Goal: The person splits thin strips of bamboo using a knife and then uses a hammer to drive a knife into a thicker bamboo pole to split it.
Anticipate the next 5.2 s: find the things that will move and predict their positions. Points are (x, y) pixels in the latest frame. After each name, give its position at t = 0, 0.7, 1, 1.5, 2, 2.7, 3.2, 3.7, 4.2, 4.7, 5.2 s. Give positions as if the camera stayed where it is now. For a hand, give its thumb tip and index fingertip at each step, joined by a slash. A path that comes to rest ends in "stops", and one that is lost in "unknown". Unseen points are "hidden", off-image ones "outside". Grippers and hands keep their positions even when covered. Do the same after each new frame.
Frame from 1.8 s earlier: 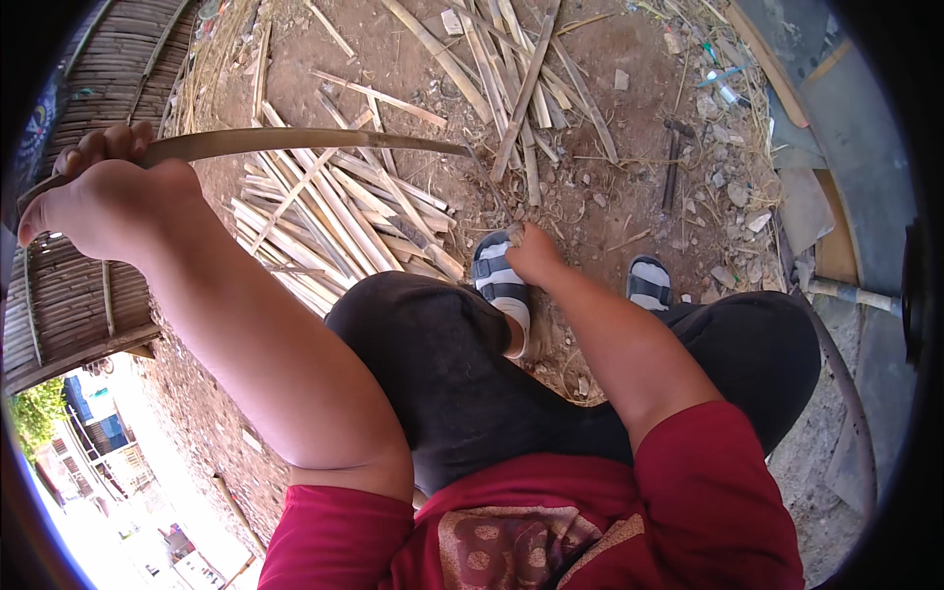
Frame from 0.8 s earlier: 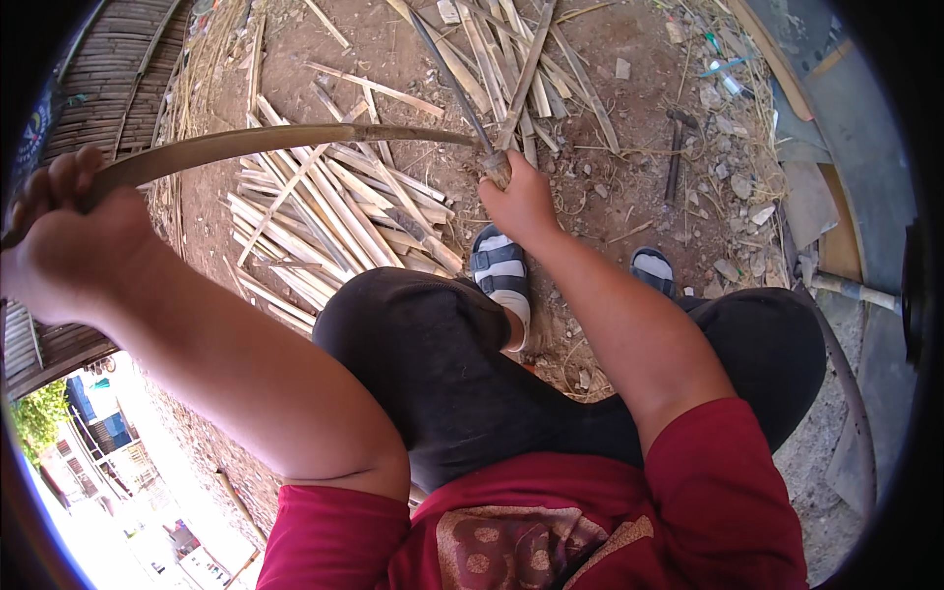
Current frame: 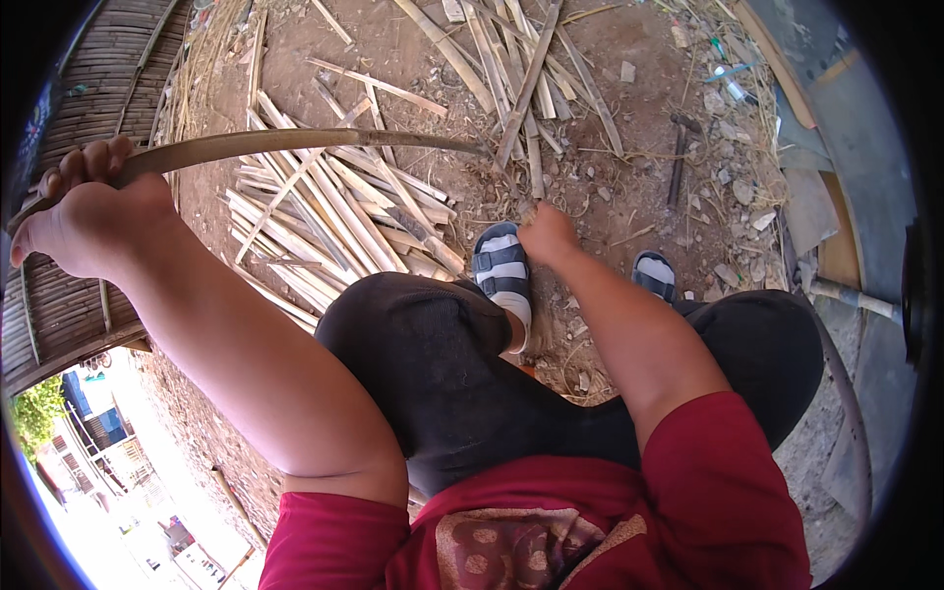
long knife with wooden handle: (509, 180) (503, 166) (528, 132) outside (826, 114) (853, 141) (853, 206) (846, 191) (850, 180) (853, 184) (853, 198)
thick bamboo pole: hidden hidden hidden (339, 489) (339, 489) (339, 489) (339, 489) (339, 489) (365, 476) (380, 456) (378, 465)
long flat bamboo strip: (258, 140) (247, 155) (168, 180) hidden hidden hidden hidden hidden hidden hidden hidden
thin bamboo offcut: (529, 81) (433, 71) (405, 95) stops
right hand: (523, 229)/(536, 214) (523, 233)/(535, 218) (536, 195)/(543, 186) (778, 103)/(777, 94) (797, 145)/(800, 153) (833, 187)/(833, 199) (847, 196)/(848, 208) (847, 182)/(849, 196) (849, 163)/(852, 176) (846, 154)/(850, 165) (852, 170)/(854, 179)

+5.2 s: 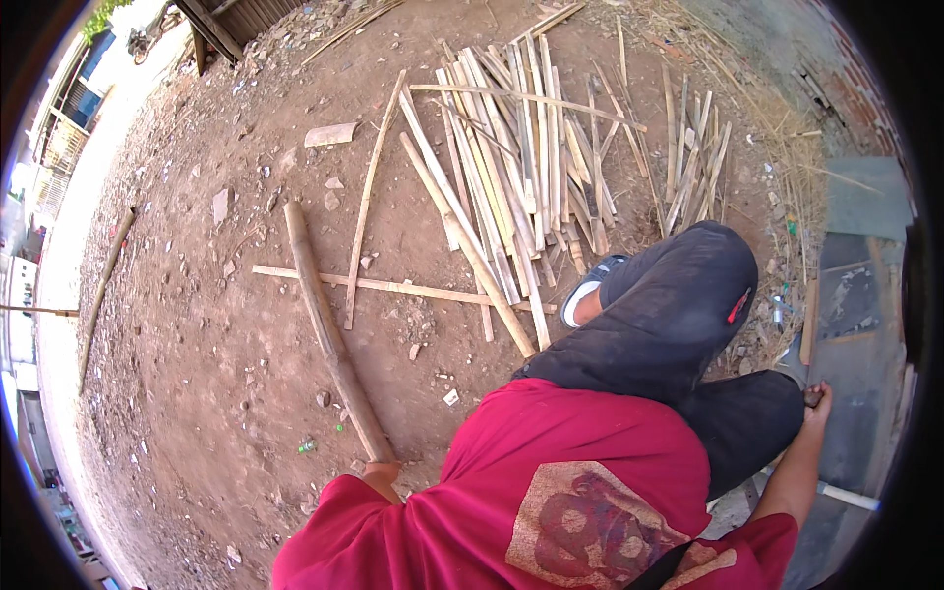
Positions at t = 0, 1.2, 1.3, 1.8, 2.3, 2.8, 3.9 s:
long knife with wooden handle: (813, 395) (832, 375) (833, 380) (833, 376) (831, 371) (844, 370) hidden
thick bamboo pole: (332, 342) (282, 151) (296, 124) (459, 4) (759, 120) (834, 219) (863, 255)
left hand: (401, 470)/(378, 469) (221, 137)/(184, 120) (238, 85)/(205, 65) unknown

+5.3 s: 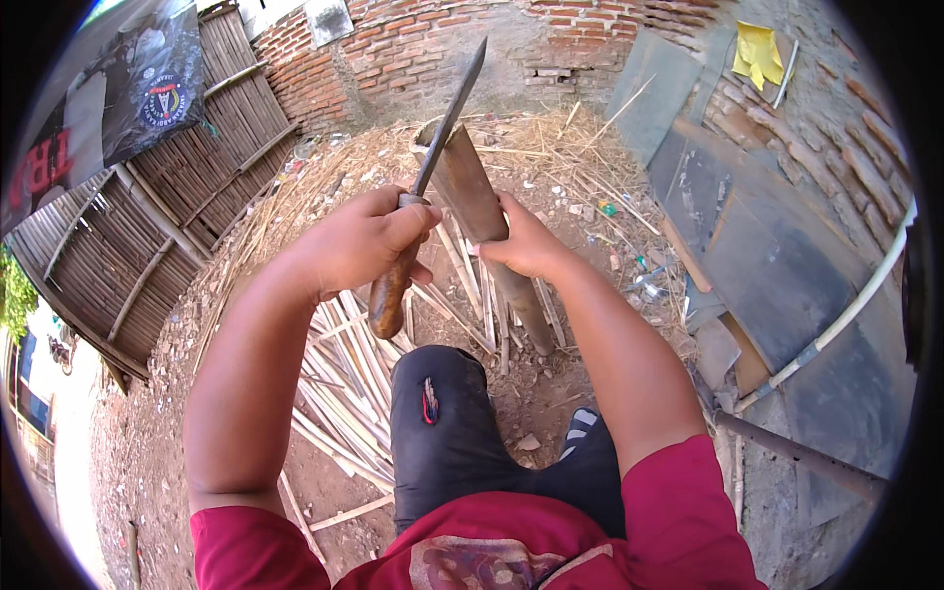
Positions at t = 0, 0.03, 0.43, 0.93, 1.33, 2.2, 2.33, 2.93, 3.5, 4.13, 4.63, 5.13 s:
long knife with wooden handle: (431, 159) (427, 157) (400, 134) (417, 123) (439, 117) (361, 89) (302, 97) (347, 69) (495, 102) (481, 109) (459, 109) (463, 113)
hammer with dark handle: (605, 345) (605, 345) (605, 345) (605, 345) (605, 345) (605, 345) (605, 345) (619, 346) (734, 286) (756, 15) outside (670, 1)
thick bamboo pole: (497, 251) (494, 251) (489, 235) (503, 223) (512, 224) (499, 232) (467, 242) (475, 234) (548, 214) (533, 234) (522, 235) (522, 233)
left hand: (434, 210)/(424, 225) (428, 212)/(417, 229) (377, 164)/(376, 195) (395, 174)/(386, 173) (412, 175)/(393, 176) (334, 161)/(316, 159) (298, 169)/(283, 152) (312, 165)/(299, 158) (444, 157)/(413, 149) (438, 167)/(409, 155) (416, 164)/(393, 156) (419, 170)/(398, 160)
right hand: (474, 251)/(490, 190) (472, 251)/(485, 194) (464, 227)/(497, 185) (481, 219)/(519, 182) (489, 219)/(530, 183) (608, 362)/(610, 357) (595, 383)/(596, 374) (615, 375)/(621, 374) (734, 317)/(728, 324) (806, 88)/(790, 59) (726, 52)/(707, 15) (698, 49)/(675, 6)

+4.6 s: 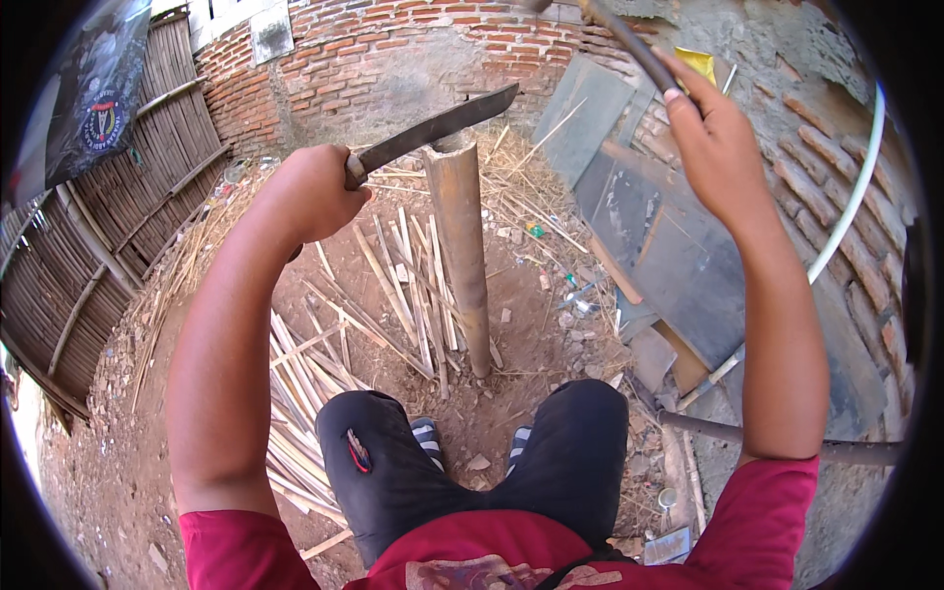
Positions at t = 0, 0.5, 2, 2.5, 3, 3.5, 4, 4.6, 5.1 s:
long knife with wooden handle: (407, 142) (412, 146) (432, 155) (431, 159) (422, 162) (425, 161) (422, 159) (427, 164) (444, 161)
hammer with dark handle: (631, 41) (623, 43) (581, 112) (594, 74) (608, 52) (574, 110) (617, 64) (554, 135) (592, 83)
left hand: (363, 197)/(340, 188) (367, 203)/(345, 193) (389, 214)/(367, 210) (391, 220)/(370, 214) (389, 225)/(368, 218) (404, 220)/(367, 222) (392, 216)/(363, 215) (393, 219)/(370, 219) (405, 214)/(391, 206)
right hand: (674, 95)/(658, 59) (648, 93)/(630, 51) (638, 157)/(624, 112) (645, 126)/(626, 81) (643, 131)/(626, 80) (636, 145)/(615, 100) (667, 118)/(645, 75) (611, 159)/(591, 124) (646, 142)/(627, 98)

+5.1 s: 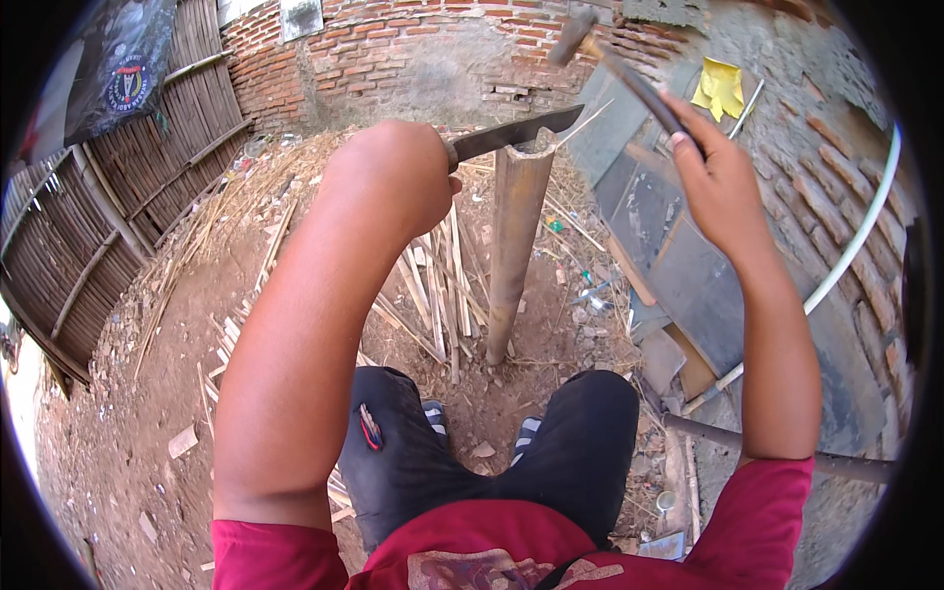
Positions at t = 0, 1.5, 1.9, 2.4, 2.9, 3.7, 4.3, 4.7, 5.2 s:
long knife with wooden handle: (488, 139) (468, 131) (462, 133) (463, 135) (460, 130) (449, 134) (430, 135) (452, 137) (448, 137)
hammer with dark handle: (631, 81) (568, 60) (613, 38) (541, 128) (569, 30) (593, 39) (657, 65) (624, 83) (673, 42)
thick bamboo pole: (510, 255) (488, 257) (487, 255) (488, 259) (485, 257) (476, 258) (480, 255) (492, 255) (490, 254)
left hand: (447, 185)/(431, 178) (428, 180)/(419, 170) (424, 181)/(412, 176) (419, 180)/(410, 172) (415, 181)/(403, 172) (402, 185)/(391, 176) (391, 187)/(355, 183) (401, 184)/(377, 181) (394, 184)/(374, 182)
right hand: (680, 140)/(665, 98) (637, 136)/(615, 81) (654, 116)/(636, 62) (619, 176)/(590, 127) (643, 90)/(611, 33) (627, 117)/(603, 67) (693, 118)/(696, 112) (654, 127)/(661, 113) (684, 81)/(686, 73)

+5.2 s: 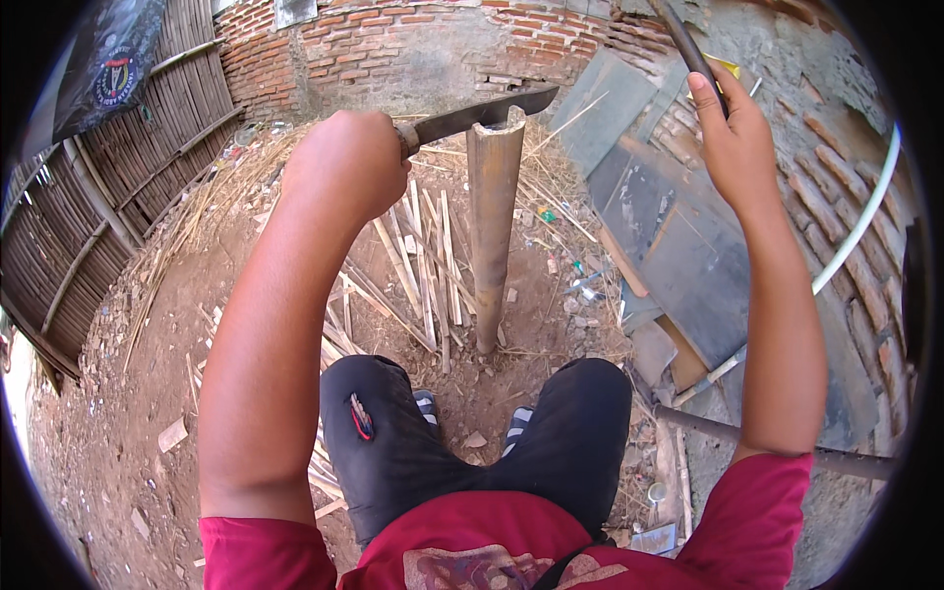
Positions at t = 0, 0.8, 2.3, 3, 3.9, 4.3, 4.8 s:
long knife with wooden handle: (451, 121) (450, 125) (467, 121) (467, 127) (460, 129) (460, 131) (464, 135)
hammer with dark handle: (681, 37) (653, 65) (588, 79) (623, 65) (576, 69) (611, 56) (533, 141)
left hand: (395, 167)/(374, 165) (392, 169)/(373, 165) (415, 169)/(397, 160) (417, 176)/(401, 164) (414, 184)/(395, 167) (418, 189)/(404, 173) (418, 191)/(407, 174)
right hand: (692, 75)/(692, 68) (649, 132)/(657, 108) (626, 142)/(631, 100) (636, 115)/(634, 79) (627, 117)/(625, 68) (620, 120)/(614, 79) (586, 162)/(581, 112)

